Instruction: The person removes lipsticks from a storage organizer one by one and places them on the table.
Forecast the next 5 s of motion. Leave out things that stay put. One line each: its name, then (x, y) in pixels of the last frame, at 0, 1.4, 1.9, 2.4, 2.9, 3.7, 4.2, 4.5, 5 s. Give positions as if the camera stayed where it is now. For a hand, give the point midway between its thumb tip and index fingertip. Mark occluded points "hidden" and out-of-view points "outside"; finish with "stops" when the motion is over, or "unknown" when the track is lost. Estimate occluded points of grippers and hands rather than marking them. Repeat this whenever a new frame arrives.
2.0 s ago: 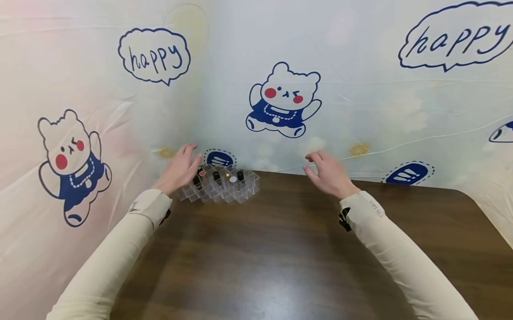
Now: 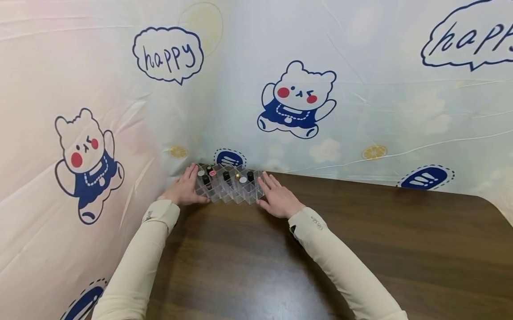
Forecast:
clear plastic lipstick organizer: (229, 184) (229, 183) (230, 185) (233, 186) (236, 186) (240, 188) (245, 189) (248, 190) (253, 191)
black cylindrical lipstick: (251, 176) (251, 176) (253, 178) (255, 179) (258, 181) (263, 182) (268, 183) (271, 185) (277, 185)
left hand: (195, 182) (196, 182) (197, 182) (198, 181) (201, 182) (205, 183) (210, 184) (213, 185) (217, 186)
right hand: (250, 190) (251, 189) (252, 189) (254, 190) (257, 192) (264, 189) (266, 190) (268, 191) (272, 191)

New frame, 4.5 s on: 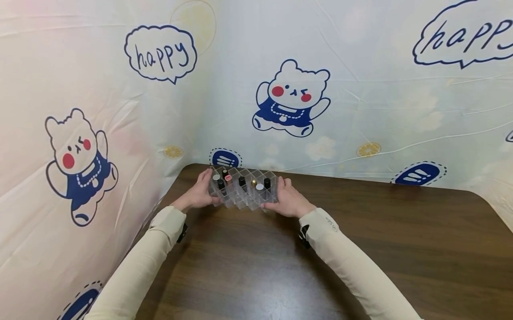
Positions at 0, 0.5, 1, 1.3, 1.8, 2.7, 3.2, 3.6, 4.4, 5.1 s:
clear plastic lipstick organizer: (244, 189) (248, 190) (254, 192) (255, 192) (260, 193) (268, 194) (272, 197) (276, 200) (280, 203) (285, 211)
black cylindrical lipstick: (267, 184) (273, 184) (279, 186) (281, 185) (286, 187) (295, 189) (300, 191) (304, 194) (308, 198) (314, 206)
left hand: (208, 185) (213, 186) (219, 185) (221, 186) (226, 188) (234, 190) (238, 191) (241, 193) (245, 196) (249, 202)
right hand: (263, 190) (268, 189) (274, 190) (277, 191) (283, 193) (292, 195) (296, 197) (300, 199) (305, 204) (311, 212)

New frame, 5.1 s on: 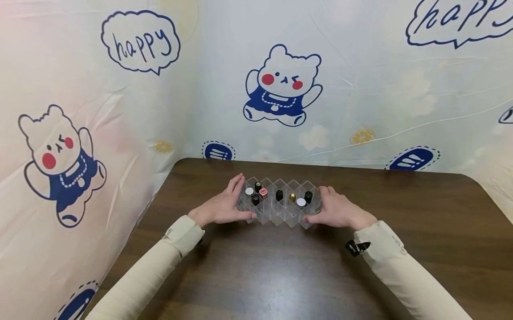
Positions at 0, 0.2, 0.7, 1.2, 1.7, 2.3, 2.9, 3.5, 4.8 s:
clear plastic lipstick organizer: (279, 203) (280, 204) (281, 211) (282, 217) (284, 222) (285, 227) stops
black cylindrical lipstick: (308, 196) (309, 199) (312, 205) (314, 212) (317, 218) (319, 224) stops
left hand: (242, 195) (243, 198) (244, 203) (243, 212) (242, 216) (242, 221) (243, 221) unknown
right hand: (305, 203) (307, 205) (309, 212) (312, 218) (314, 225) (316, 232) (316, 233) (323, 213) (311, 223)

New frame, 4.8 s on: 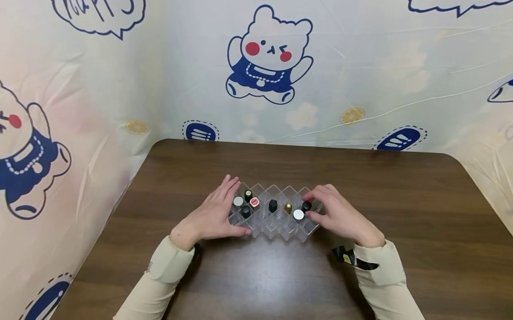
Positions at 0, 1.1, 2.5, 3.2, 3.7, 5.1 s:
right hand: (298, 208) (299, 209) (299, 208) (300, 209) (301, 208) (307, 202)

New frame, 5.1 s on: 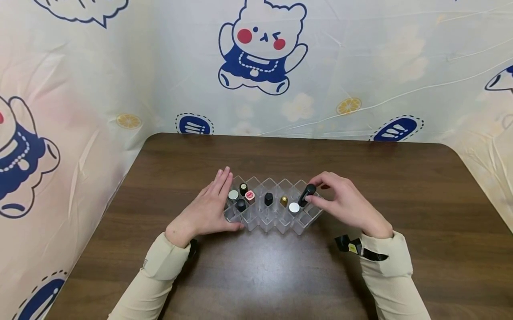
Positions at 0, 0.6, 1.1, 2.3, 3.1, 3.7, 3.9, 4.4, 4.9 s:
black cylindrical lipstick: (307, 195) (312, 192) (316, 190) (330, 186) (338, 183) (337, 184) (337, 185) (335, 187) (333, 190)
right hand: (302, 195) (307, 193) (311, 190) (326, 185) (336, 181) (334, 181) (334, 182) (331, 184) (328, 186)

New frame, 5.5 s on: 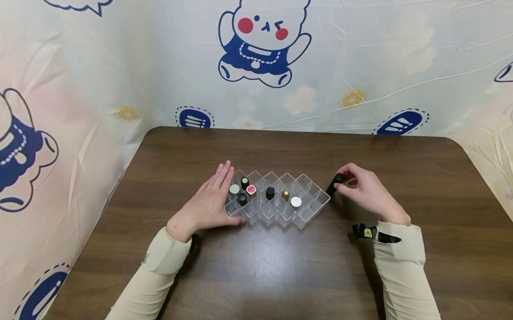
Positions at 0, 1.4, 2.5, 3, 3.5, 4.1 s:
right hand: (330, 182) (327, 182) (330, 175) (332, 171) (308, 187) (291, 202)

